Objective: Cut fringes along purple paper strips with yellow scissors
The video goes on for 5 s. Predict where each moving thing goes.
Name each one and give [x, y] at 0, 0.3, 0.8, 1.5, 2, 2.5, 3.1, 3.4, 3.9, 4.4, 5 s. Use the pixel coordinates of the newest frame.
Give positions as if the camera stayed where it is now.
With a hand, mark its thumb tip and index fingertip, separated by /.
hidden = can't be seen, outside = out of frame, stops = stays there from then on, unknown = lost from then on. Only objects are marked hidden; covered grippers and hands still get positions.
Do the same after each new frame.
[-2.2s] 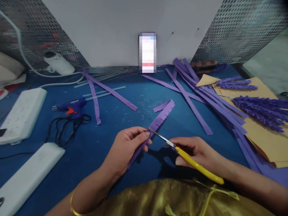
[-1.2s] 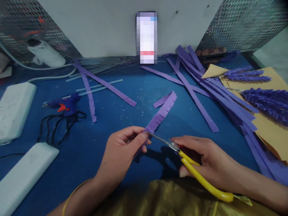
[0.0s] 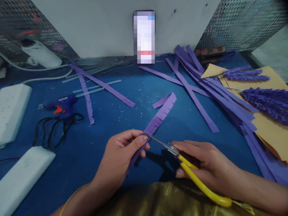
right hand: [172, 173]/[171, 159] [174, 175]/[179, 168] [173, 171]/[175, 162] [174, 171]/[169, 152] [173, 173]/[170, 155] [174, 173]/[170, 153] [174, 174]/[169, 153] [175, 176]/[176, 165] [174, 169]/[172, 156] [173, 169]/[169, 151] [176, 174]/[171, 155]

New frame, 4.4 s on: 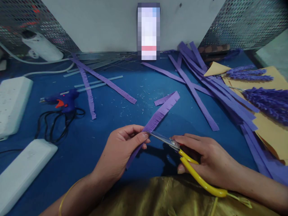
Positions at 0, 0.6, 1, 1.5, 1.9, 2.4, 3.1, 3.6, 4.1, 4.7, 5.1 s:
right hand: [173, 165]/[169, 147] [176, 168]/[171, 150] [173, 165]/[169, 148] [175, 167]/[170, 150] [174, 168]/[177, 161] [174, 167]/[170, 150] [176, 167]/[170, 149] [175, 167]/[171, 150] [174, 168]/[171, 150] [174, 168]/[176, 160] [174, 169]/[170, 150]

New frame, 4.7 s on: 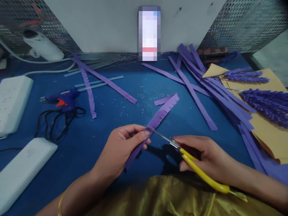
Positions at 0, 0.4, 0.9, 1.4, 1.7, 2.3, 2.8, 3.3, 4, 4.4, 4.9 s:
right hand: [173, 166]/[175, 158] [173, 167]/[170, 149] [173, 167]/[169, 148] [173, 168]/[170, 151] [175, 167]/[172, 151] [175, 166]/[170, 147] [174, 165]/[170, 148] [175, 166]/[177, 160] [173, 165]/[170, 146] [173, 165]/[169, 145] [174, 166]/[172, 150]

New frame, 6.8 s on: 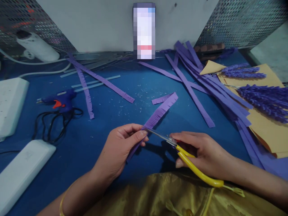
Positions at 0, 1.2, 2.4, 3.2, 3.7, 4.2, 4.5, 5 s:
right hand: [171, 164]/[169, 149] [170, 162]/[169, 146] [172, 162]/[170, 146] [173, 163]/[170, 148] [170, 162]/[167, 145] [171, 163]/[169, 147] [172, 162]/[174, 156] [173, 163]/[177, 159]

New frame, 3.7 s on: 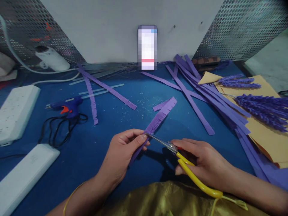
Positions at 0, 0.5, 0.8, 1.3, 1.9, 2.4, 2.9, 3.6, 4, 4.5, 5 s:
right hand: [171, 169]/[168, 152] [172, 170]/[170, 154] [173, 169]/[175, 163] [174, 170]/[178, 166] [172, 170]/[170, 154] [173, 170]/[170, 154] [171, 169]/[169, 153] [171, 169]/[171, 155] [172, 170]/[177, 168] [172, 169]/[176, 166] [172, 167]/[174, 164]

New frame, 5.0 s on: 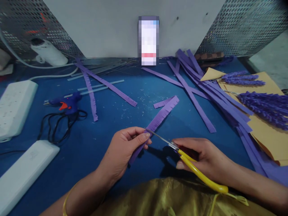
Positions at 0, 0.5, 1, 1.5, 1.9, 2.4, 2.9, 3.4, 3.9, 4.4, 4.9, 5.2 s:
right hand: [173, 164]/[175, 161] [172, 166]/[169, 150] [173, 166]/[171, 152] [171, 166]/[169, 148] [173, 167]/[171, 153] [171, 167]/[171, 154] [173, 167]/[176, 163] [172, 167]/[169, 150] [173, 168]/[171, 153] [172, 168]/[170, 153] [173, 167]/[172, 155] [173, 166]/[178, 163]

